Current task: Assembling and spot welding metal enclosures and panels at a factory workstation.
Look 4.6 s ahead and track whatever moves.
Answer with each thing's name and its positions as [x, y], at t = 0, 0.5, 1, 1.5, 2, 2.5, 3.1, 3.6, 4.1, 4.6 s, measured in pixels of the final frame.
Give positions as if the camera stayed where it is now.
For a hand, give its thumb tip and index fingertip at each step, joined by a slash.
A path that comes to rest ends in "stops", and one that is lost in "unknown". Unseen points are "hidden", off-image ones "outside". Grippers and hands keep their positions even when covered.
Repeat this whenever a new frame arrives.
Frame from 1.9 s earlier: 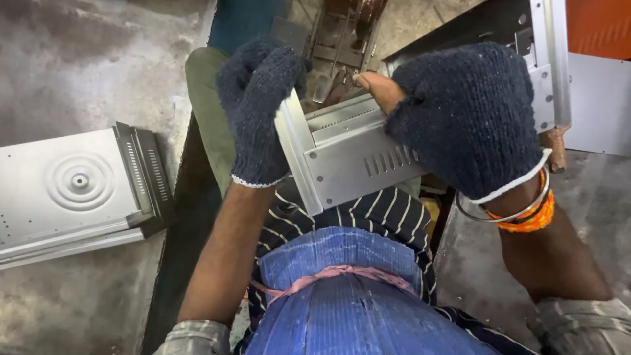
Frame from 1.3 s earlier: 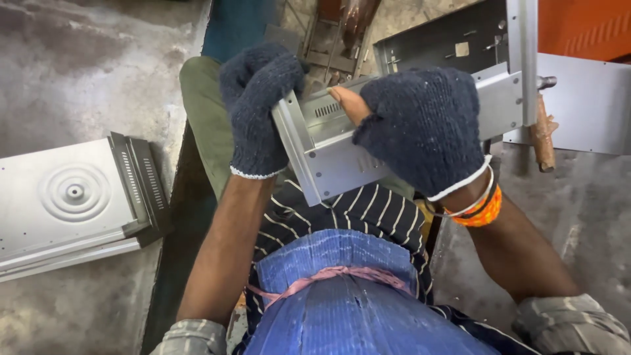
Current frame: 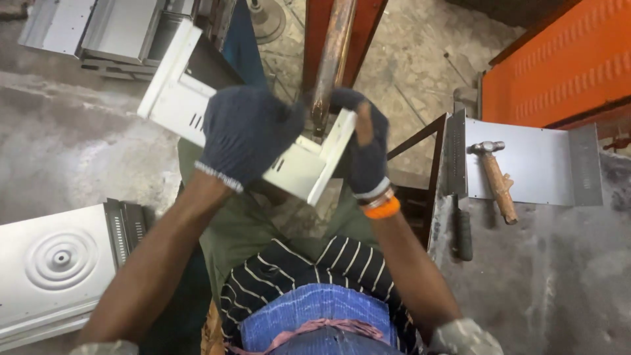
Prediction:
assembled sheet-metal enclosure: [246, 123] [237, 103] [236, 108] [241, 104] [255, 81] [262, 83] [260, 123] [303, 169] [320, 181] [394, 227]
left hand: [303, 107]/[271, 143] [299, 79]/[271, 110] [297, 79]/[270, 105] [305, 82]/[279, 100] [312, 50]/[289, 66] [315, 64]/[296, 75] [309, 100]/[286, 132] [354, 149]/[334, 176] [376, 164]/[351, 188] [457, 249]/[432, 248]
right hand: [361, 102]/[341, 94] [341, 78]/[325, 88] [339, 77]/[331, 82] [346, 77]/[335, 83] [359, 54]/[351, 63] [367, 58]/[362, 73] [360, 89]/[348, 113] [390, 124]/[388, 149] [408, 127]/[410, 156] [520, 165]/[485, 190]

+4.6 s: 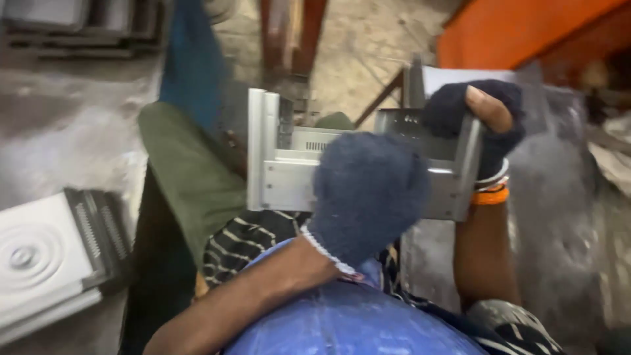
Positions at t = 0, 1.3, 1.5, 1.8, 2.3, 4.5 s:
assembled sheet-metal enclosure: [365, 163] [628, 206] outside [610, 206] [609, 202] [568, 202]
metal base panel with embossed rings: [39, 256] hidden hidden hidden hidden [43, 186]
left hand: [424, 168]/[402, 173] [550, 219]/[562, 203] [526, 219]/[534, 204] [517, 215]/[524, 199] [501, 205]/[506, 192] [49, 206]/[11, 188]
right hand: [477, 86]/[448, 119] outside/[622, 210] [605, 179]/[595, 202] [541, 171]/[535, 181] [541, 142]/[536, 153] [138, 223]/[64, 207]

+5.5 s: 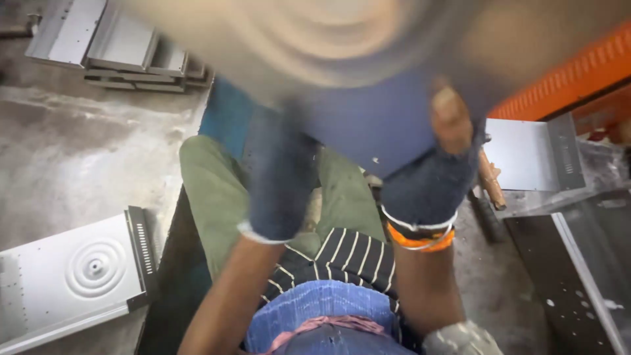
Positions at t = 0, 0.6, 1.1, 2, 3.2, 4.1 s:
metal base panel with embossed rings: [335, 54] [394, 83] [360, 81] [352, 82] [349, 75] [350, 69]
narrow metal side panel with holes: hidden hidden hidden hidden outside [165, 50]
left hand: [307, 116]/[298, 92] [362, 162]/[364, 150] [240, 54]/[236, 52] [266, 46]/[259, 28] outside [227, 108]/[212, 112]
right hand: [434, 126]/[418, 130] [367, 177]/[366, 159] [337, 180]/[329, 176] [330, 175]/[323, 174] [334, 165]/[327, 162] [338, 159]/[335, 153]

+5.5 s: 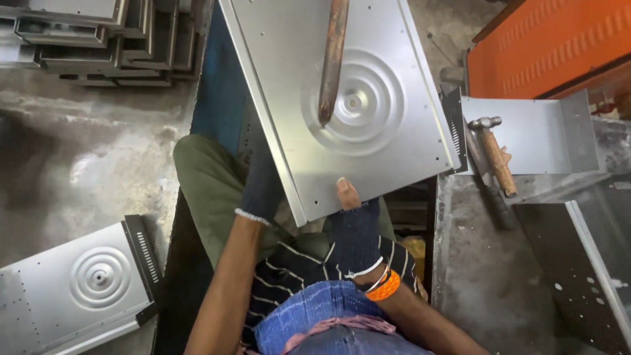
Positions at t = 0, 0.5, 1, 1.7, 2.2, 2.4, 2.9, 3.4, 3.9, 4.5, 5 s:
metal base panel with embossed rings: [345, 89] [338, 89] [362, 82] [381, 50] [337, 87] [335, 81] [311, 83] [401, 85] [419, 83] [428, 76] [438, 76]
narrow metal side panel with holes: [258, 108] [252, 103] [272, 91] [293, 62] [259, 112] [274, 133] [287, 154] [388, 159] [408, 155] [420, 154] [435, 154]
left hand: [274, 140]/[288, 130] [285, 145]/[289, 125] [289, 117]/[300, 106] [307, 70]/[293, 23] [318, 158]/[336, 143] [338, 163]/[339, 147] [182, 120]/[153, 97] [286, 96]/[277, 64] [300, 100]/[289, 70] [345, 153]/[297, 76] [355, 156]/[321, 97]
right hand: [343, 207]/[339, 183] [382, 189]/[372, 173] [424, 142]/[418, 127] [455, 83]/[433, 68] [488, 77]/[453, 63] [482, 109]/[440, 88] [413, 137]/[403, 120] [506, 122]/[496, 114] [524, 112]/[510, 111] [532, 101]/[519, 97] [539, 103]/[522, 88]

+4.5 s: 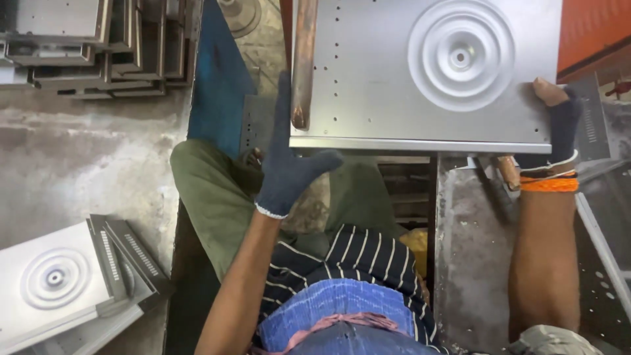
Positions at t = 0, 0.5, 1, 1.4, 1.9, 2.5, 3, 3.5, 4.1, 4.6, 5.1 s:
metal base panel with embossed rings: [424, 64] [435, 63] [395, 59] [353, 61] [317, 66] [266, 57] [225, 55] [317, 69] [364, 97] [362, 126] [369, 120]
narrow metal side panel with holes: [419, 147] [435, 147] [392, 144] [352, 143] [323, 145] [274, 143] [224, 140] [319, 151] [281, 133] [282, 127] [296, 136]
left hand: [337, 151]/[283, 73] [350, 152]/[312, 93] [319, 150]/[263, 78] [281, 144]/[222, 87] [244, 158]/[186, 102] [196, 153]/[138, 99] [148, 139]/[103, 92] [208, 136]/[208, 121] [279, 104]/[269, 95] [302, 103]/[288, 85] [288, 82]/[296, 88]
right hand: [539, 85]/[525, 82] [546, 87]/[528, 71] [511, 78]/[505, 80] [471, 78]/[462, 79] [432, 75]/[411, 68] [387, 70]/[366, 53] [344, 65]/[341, 52] [446, 90]/[428, 73] [401, 114]/[375, 116] [366, 98]/[376, 81] [342, 82]/[373, 101]

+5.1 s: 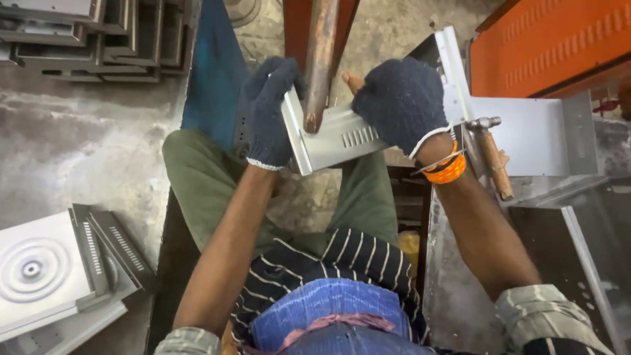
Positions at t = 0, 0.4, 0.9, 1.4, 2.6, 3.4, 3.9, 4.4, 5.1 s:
metal base panel with embossed rings: [370, 118] [378, 116] [385, 118] [381, 89] [376, 179] [342, 215] [244, 132] [232, 108] [232, 108]
narrow metal side panel with holes: [295, 130] [298, 132] [303, 130] [300, 96] [294, 181] [338, 180] [333, 151] [330, 126] [329, 124]
left hand: [290, 74]/[298, 81] [300, 81]/[301, 76] [316, 89]/[312, 82] [302, 41]/[305, 50] [252, 137]/[260, 115] [229, 148]/[238, 171] [305, 108]/[280, 132] [300, 66]/[276, 83] [300, 64]/[275, 83]
right hand: [345, 79]/[374, 100] [349, 77]/[375, 97] [354, 84]/[380, 108] [352, 51]/[379, 67] [357, 149]/[378, 156] [465, 154]/[467, 131] [361, 100]/[347, 73] [336, 73]/[340, 55] [346, 60]/[337, 76]

